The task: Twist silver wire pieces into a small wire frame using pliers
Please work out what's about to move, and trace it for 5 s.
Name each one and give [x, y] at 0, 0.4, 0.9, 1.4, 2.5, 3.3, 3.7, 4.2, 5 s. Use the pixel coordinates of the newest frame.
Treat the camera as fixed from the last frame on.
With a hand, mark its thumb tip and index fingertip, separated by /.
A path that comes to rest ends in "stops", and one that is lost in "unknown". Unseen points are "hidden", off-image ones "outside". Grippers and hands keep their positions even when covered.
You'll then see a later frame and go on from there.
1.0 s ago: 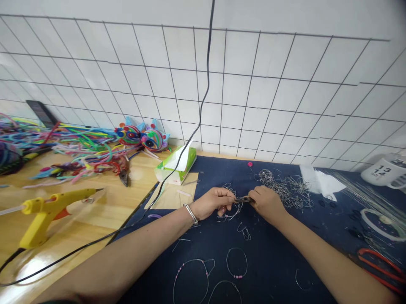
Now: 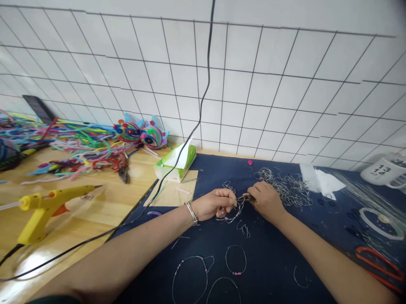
left hand: [235, 202]/[234, 205] [234, 198]/[232, 200] [234, 200]/[238, 202] [234, 199]/[236, 203] [234, 197]/[235, 201] [234, 196]/[234, 200] [233, 194]/[232, 200] [233, 197]/[229, 201] [230, 201]/[230, 203]

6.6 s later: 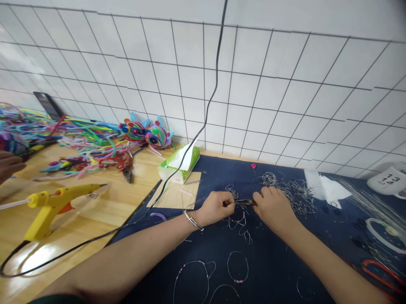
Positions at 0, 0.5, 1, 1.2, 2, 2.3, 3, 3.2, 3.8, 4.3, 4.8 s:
small silver wire frame: [237, 215] [237, 213] [238, 215] [238, 214] [238, 210] [238, 209] [238, 205] stops
left hand: [231, 206]/[231, 209] [229, 204]/[230, 207] [232, 206]/[232, 210] [231, 205]/[231, 208] [231, 201]/[232, 204] [231, 200]/[232, 204] [230, 200]/[231, 204] [231, 201]/[232, 205] [230, 201]/[230, 204] [231, 200]/[230, 204] [236, 197]/[236, 199]

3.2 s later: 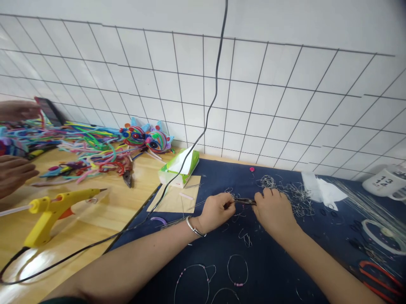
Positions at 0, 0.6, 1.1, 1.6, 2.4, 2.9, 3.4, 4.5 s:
right hand: [256, 203]/[261, 201] [255, 203]/[259, 204] [255, 204]/[258, 204] [254, 204]/[258, 205] [251, 205]/[257, 205] [249, 207]/[256, 208] [250, 208]/[255, 208] [255, 204]/[260, 203]

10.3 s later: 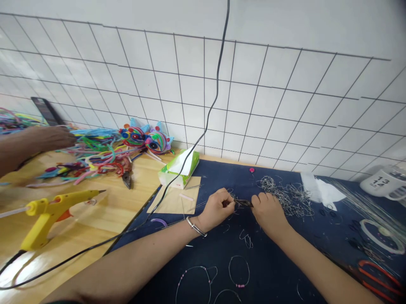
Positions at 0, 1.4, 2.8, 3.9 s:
right hand: [254, 204]/[257, 205] [251, 206]/[256, 206] [249, 209]/[254, 209] [247, 209]/[252, 212]

